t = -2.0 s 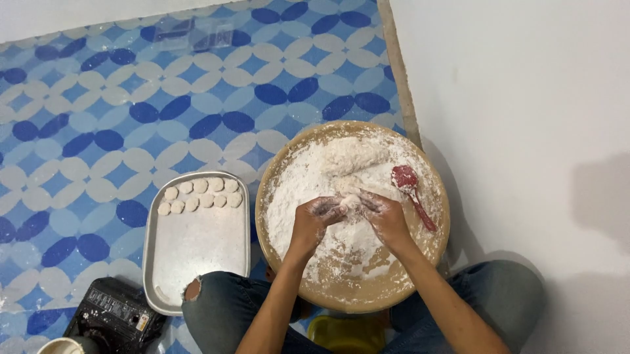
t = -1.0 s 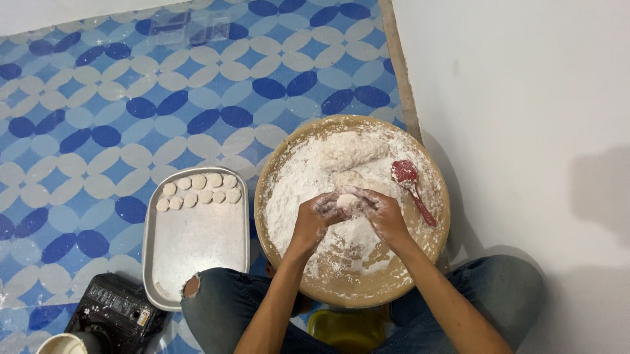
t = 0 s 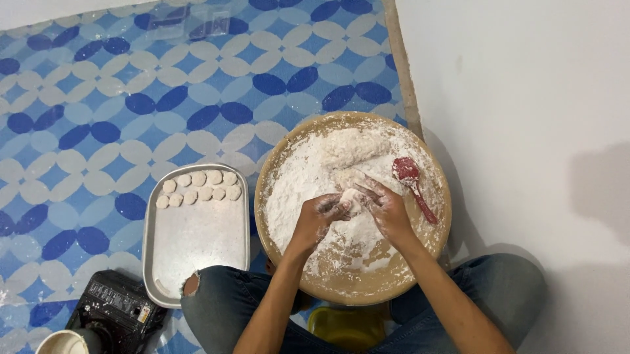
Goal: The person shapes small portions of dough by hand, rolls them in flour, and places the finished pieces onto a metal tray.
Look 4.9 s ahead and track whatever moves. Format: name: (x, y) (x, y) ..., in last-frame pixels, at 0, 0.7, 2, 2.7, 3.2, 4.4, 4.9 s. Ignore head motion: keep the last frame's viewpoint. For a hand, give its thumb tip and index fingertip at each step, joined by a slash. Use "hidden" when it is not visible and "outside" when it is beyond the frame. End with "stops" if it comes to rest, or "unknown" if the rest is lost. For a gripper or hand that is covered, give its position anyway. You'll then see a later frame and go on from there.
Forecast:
small round dough piece: (350, 199) (344, 199) (353, 191) (339, 189) (339, 194) (347, 197) (349, 202)
left hand: (349, 203)/(349, 197) (341, 199)/(342, 197) (336, 196)/(342, 185) (329, 189)/(329, 181) (335, 192)/(327, 183) (342, 201)/(339, 192) (349, 211)/(344, 198)
right hand: (369, 200)/(371, 177) (362, 204)/(359, 190) (369, 198)/(369, 186) (394, 180)/(359, 179) (353, 219)/(350, 187) (367, 205)/(363, 185) (358, 198)/(358, 186)

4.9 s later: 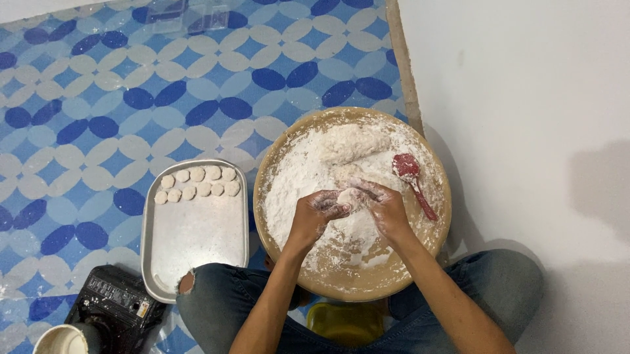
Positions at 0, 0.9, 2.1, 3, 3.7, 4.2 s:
small round dough piece: (348, 199) (342, 194) hidden hidden (366, 214) hidden
left hand: (349, 208)/(343, 194) (336, 199)/(335, 190) (350, 224)/(347, 213) (351, 225)/(353, 212) (356, 224)/(353, 204) (343, 220)/(349, 208)
right hand: (358, 194)/(358, 182) (356, 197)/(357, 180) (371, 239)/(374, 217) (372, 250)/(367, 224) (379, 229)/(379, 218) (368, 254)/(361, 224)

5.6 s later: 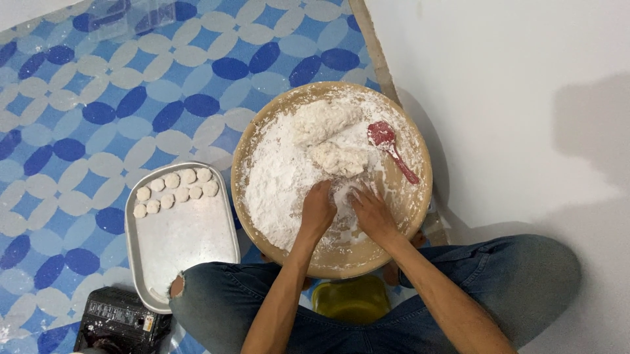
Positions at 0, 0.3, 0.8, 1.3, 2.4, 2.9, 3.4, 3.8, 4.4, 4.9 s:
small round dough piece: hidden hidden (330, 184) (342, 192) hidden hidden (318, 184) (303, 184) (305, 186) (307, 188)
left hand: (329, 203)/(333, 185) (342, 212)/(346, 191) (328, 181)/(323, 176) (342, 194)/(337, 185) (319, 186)/(319, 182) (324, 183)/(329, 178) (306, 192)/(311, 181) (291, 176)/(300, 167) (282, 175)/(298, 163) (295, 190)/(290, 161)
right hand: (358, 208)/(350, 197) (360, 195)/(358, 185) (356, 233)/(346, 205) (359, 216)/(359, 192) (348, 225)/(326, 209) (340, 195)/(341, 183) (314, 229)/(314, 217) (333, 216)/(320, 200) (320, 221)/(305, 201) (329, 206)/(307, 177)

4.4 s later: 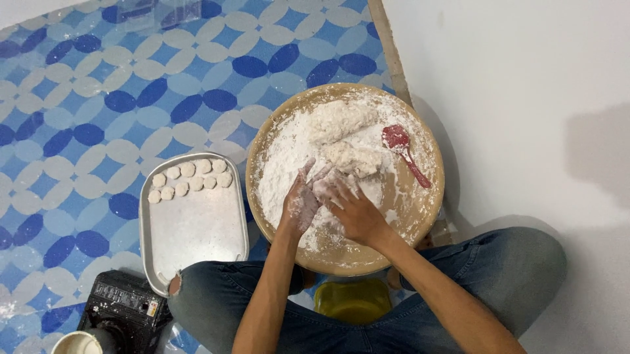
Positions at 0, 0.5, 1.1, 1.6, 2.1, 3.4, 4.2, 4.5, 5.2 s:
small round dough piece: (318, 185) (319, 187) (255, 163) (155, 188) (142, 214) (167, 209) stops
smaller rough dough lump: (352, 159) (352, 159) (352, 159) (352, 159) (352, 159) (352, 159) (352, 159) (374, 168) (356, 162)
left hand: (298, 170)/(313, 160) (312, 184)/(308, 156) (254, 178)/(241, 164) (147, 192)/(141, 183) (135, 221)/(112, 216) (201, 202)/(197, 186) (362, 161)/(362, 157) (367, 171)/(367, 164) (361, 176)/(361, 154)
right hand: (332, 218)/(319, 197) (342, 204)/(323, 173) (272, 169)/(275, 149) (169, 184)/(165, 174) (157, 214)/(157, 206) (225, 159)/(212, 177) (392, 136)/(382, 139) (400, 180)/(393, 158) (376, 167)/(376, 151)

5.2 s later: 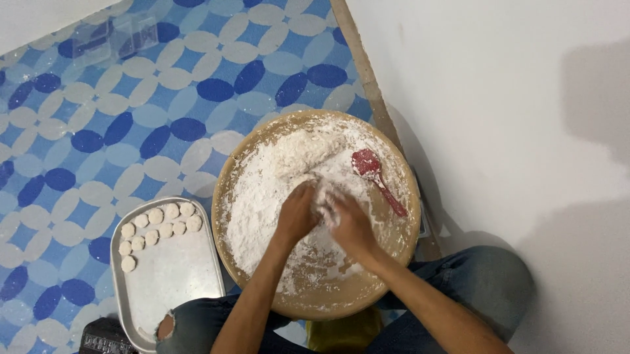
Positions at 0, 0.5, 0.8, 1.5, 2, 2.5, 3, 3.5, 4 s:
red plastic scoop: (375, 177) (375, 177) (369, 176) (373, 234) (363, 284) (375, 270) (372, 224) (369, 231) (372, 222)
smaller rough dough lump: (319, 192) (306, 169) (311, 168) (320, 168) hidden hidden hidden hidden hidden
left hand: (320, 213)/(317, 190) (306, 189)/(309, 174) (310, 192)/(313, 177) (315, 193)/(322, 178) (313, 193)/(321, 174) (314, 194)/(319, 181) stops
right hand: (326, 213)/(326, 194) (378, 195)/(378, 171) (371, 207)/(374, 180) (367, 257)/(377, 233) (370, 318)/(359, 288) (371, 300)/(369, 277) (377, 247)/(368, 231) (371, 258)/(367, 242) (374, 246)/(369, 229)

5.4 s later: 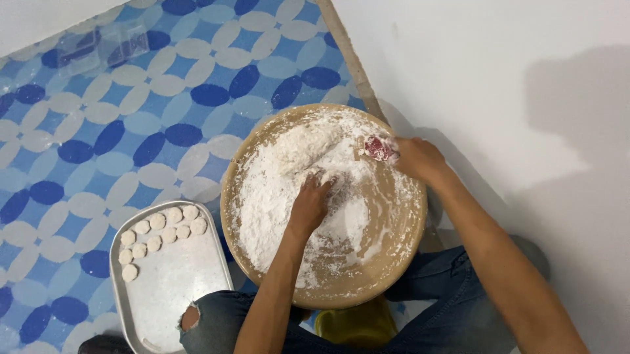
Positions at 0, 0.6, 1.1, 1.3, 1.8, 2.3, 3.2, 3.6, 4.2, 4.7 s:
red plastic scoop: (393, 153) (393, 172) (394, 176) (395, 177) (397, 177) (399, 185) stops
smaller rough dough lump: hidden (322, 178) (321, 178) (323, 178) (318, 175) (323, 175) (328, 185) (326, 183) (337, 185) (336, 184)
left hand: (320, 199)/(332, 185) (321, 198)/(333, 183) (321, 200)/(333, 185) (321, 199)/(332, 185) (319, 204)/(331, 176) (320, 201)/(329, 171) (314, 213)/(321, 171) (320, 203)/(321, 171) (323, 196)/(328, 180) (322, 201)/(324, 182)
right hand: (393, 160)/(389, 152) (387, 184)/(384, 175) (395, 193)/(392, 181) (373, 175)/(366, 153) (359, 156)/(357, 159) (364, 217)/(361, 204) (363, 217)/(364, 198) (342, 196)/(333, 178) (339, 193)/(342, 179) (366, 195)/(357, 172)

